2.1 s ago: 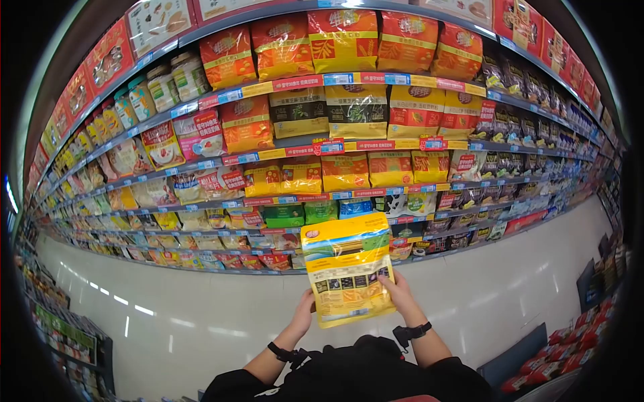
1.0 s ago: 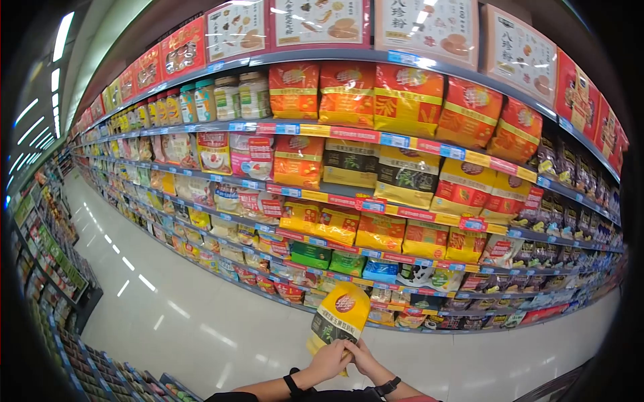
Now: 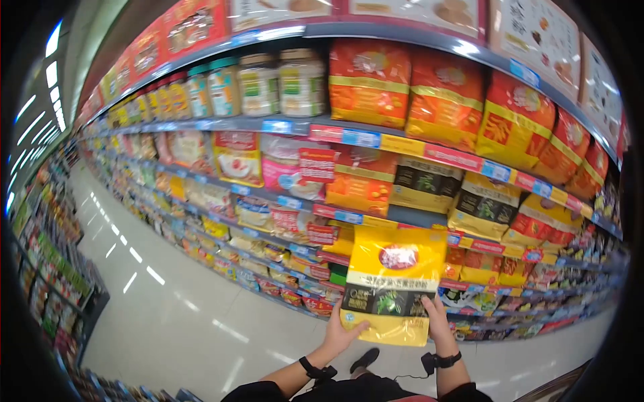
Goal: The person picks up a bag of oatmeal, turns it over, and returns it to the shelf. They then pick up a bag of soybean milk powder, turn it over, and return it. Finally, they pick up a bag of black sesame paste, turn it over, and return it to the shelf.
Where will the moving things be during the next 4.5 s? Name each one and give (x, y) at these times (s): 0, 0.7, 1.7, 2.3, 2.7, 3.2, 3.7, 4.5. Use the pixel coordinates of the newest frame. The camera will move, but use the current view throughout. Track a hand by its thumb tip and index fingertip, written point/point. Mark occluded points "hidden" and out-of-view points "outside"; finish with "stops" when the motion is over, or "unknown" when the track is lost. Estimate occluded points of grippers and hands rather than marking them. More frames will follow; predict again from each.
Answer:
yellow bag with black band: (392, 285) (415, 198) (425, 192) stops
yellow soybean milk powder bag with red band: (533, 223) (533, 223) (533, 223) (533, 223) (533, 223) (533, 223) (534, 223) (517, 307)
left hand: (369, 324)/(350, 300) (409, 216)/(389, 199) (410, 204)/(414, 187) (484, 275)/(487, 255) (518, 288)/(519, 269) (524, 245)/(517, 224) (525, 231)/(522, 228) (499, 317)/(495, 318)
right hand: (421, 302)/(424, 289) (446, 208)/(465, 186) (431, 215)/(440, 192) (506, 286)/(531, 278) (539, 313)/(557, 303) (547, 263)/(555, 255) (542, 241)/(546, 236) (530, 311)/(528, 309)

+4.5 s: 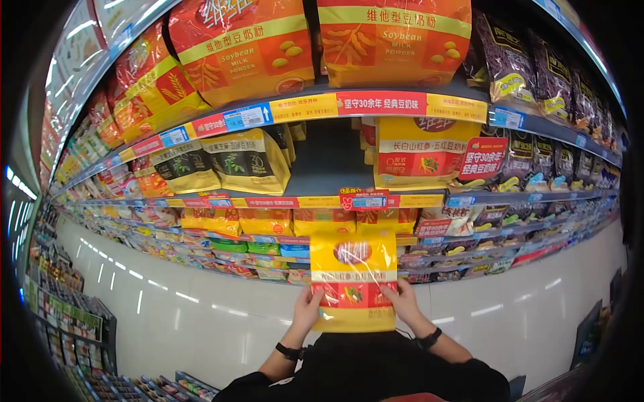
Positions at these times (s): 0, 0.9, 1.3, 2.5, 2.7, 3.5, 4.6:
yellow soybean milk powder bag with red band: (353, 278) (323, 305) (300, 311) (332, 306) (333, 305) (330, 316) (314, 306)
left hand: (320, 290)/(320, 289) (299, 318)/(306, 313) (280, 324)/(287, 318) (301, 328)/(302, 305) (311, 334)/(311, 315) (305, 332)/(303, 312) (289, 334)/(291, 314)
right hand: (381, 287)/(383, 281) (347, 310)/(346, 306) (323, 313)/(320, 311) (360, 332)/(364, 314) (356, 333)/(364, 313) (347, 338)/(365, 315) (338, 313)/(322, 306)

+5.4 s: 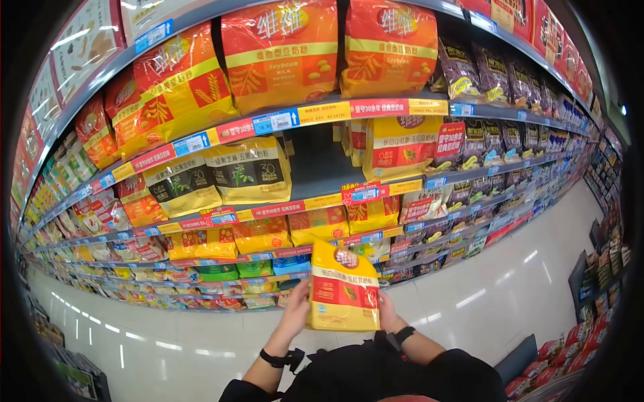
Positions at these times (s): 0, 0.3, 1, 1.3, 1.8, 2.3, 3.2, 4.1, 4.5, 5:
yellow soybean milk powder bag with red band: (343, 287) (326, 278) (341, 287) (345, 283) (362, 268) (367, 272) (380, 282) (376, 278) (359, 236) (360, 235)
left hand: (311, 302)/(309, 281) (291, 283)/(308, 279) unknown
right hand: (377, 290)/(359, 290) (361, 290)/(357, 265) (348, 299)/(350, 265) (352, 295)/(354, 263) (399, 274)/(391, 265) (404, 272)/(392, 269) (407, 284)/(404, 277) (405, 282)/(399, 274) (369, 302)/(373, 262) (385, 272)/(367, 260)

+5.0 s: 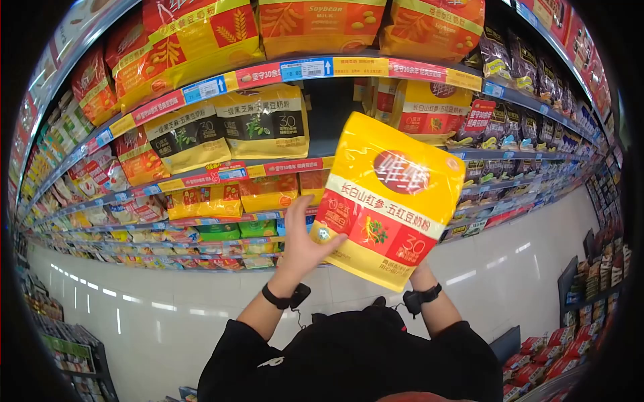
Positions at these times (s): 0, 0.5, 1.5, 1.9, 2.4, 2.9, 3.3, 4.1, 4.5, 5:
yellow soybean milk powder bag with red band: (386, 201) (363, 131) (361, 117) stops
purple black sesame paste bag: (496, 126) (496, 126) (496, 126) (496, 126) (496, 126) (496, 126) (496, 126) (494, 118) (502, 123) (501, 147)
left hand: (340, 230)/(325, 205) (346, 150)/(331, 138) (355, 155)/(335, 134) (396, 245)/(394, 232) (460, 251)/(459, 242) (501, 229)/(500, 219) (484, 182)/(477, 169) (483, 137)/(479, 133) (489, 151)/(489, 148) (486, 164)/(474, 148)
right hand: (407, 242)/(387, 228) (408, 160)/(405, 148) (411, 164)/(421, 138) (436, 221)/(448, 203) (479, 258)/(488, 246) (504, 251)/(505, 241) (501, 185)/(501, 171) (486, 131)/(484, 123) (496, 139)/(494, 132) (498, 158)/(498, 142)

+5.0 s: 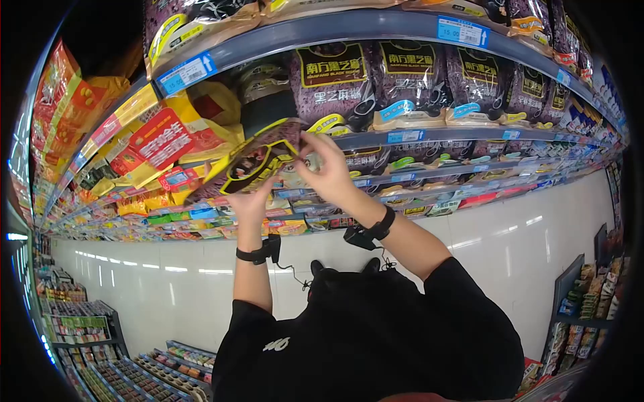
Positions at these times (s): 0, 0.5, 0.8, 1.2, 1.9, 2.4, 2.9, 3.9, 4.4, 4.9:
purple black sesame paste bag: (254, 161) (260, 245) (273, 222) (279, 229) (310, 255) (335, 274) (360, 277) (406, 264) (362, 269) (345, 274)
left hand: (274, 177)/(241, 158) (256, 250)/(237, 230) (271, 246)/(266, 222) (273, 249)/(272, 225) (292, 263)/(297, 246) (316, 283)/(318, 266) (340, 291)/(336, 270) (380, 289)/(369, 262) (350, 286)/(345, 270) (333, 288)/(333, 275)
right hand: (299, 165)/(303, 133) (296, 232)/(292, 186) (301, 246)/(310, 219) (302, 255)/(315, 229) (339, 277)/(345, 250) (370, 286)/(367, 264) (392, 287)/(387, 265) (413, 261)/(385, 263) (386, 275)/(381, 261) (368, 280)/(364, 270)

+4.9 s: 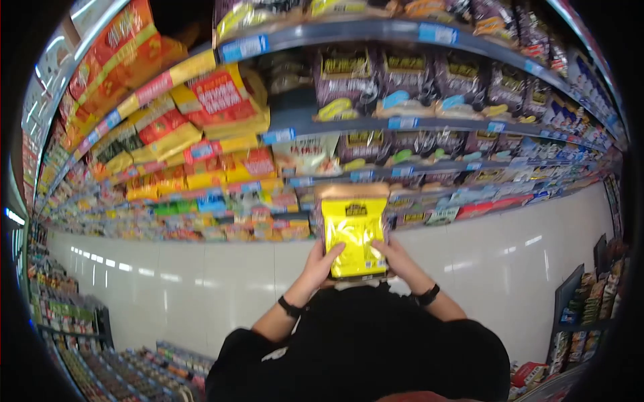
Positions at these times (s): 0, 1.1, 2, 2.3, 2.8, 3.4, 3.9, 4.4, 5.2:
purple black sesame paste bag: (353, 232) (301, 227) (313, 285) (311, 300) (319, 288) (320, 279) (308, 288) (318, 287) (404, 283)
left hand: (341, 245)/(341, 238) (278, 237)/(286, 224) (303, 277)/(311, 281) (303, 290)/(313, 295) (314, 285)/(325, 289) (305, 285)/(313, 280) (284, 322)/(289, 296) (306, 309)/(305, 293) (384, 308)/(375, 284)
right hand: (373, 242)/(369, 237) (315, 241)/(318, 224) (317, 281)/(312, 282) (318, 302)/(314, 291) (323, 303)/(320, 289) (332, 289)/(327, 283) (321, 328)/(326, 294) (342, 314)/(338, 283) (408, 305)/(386, 290)

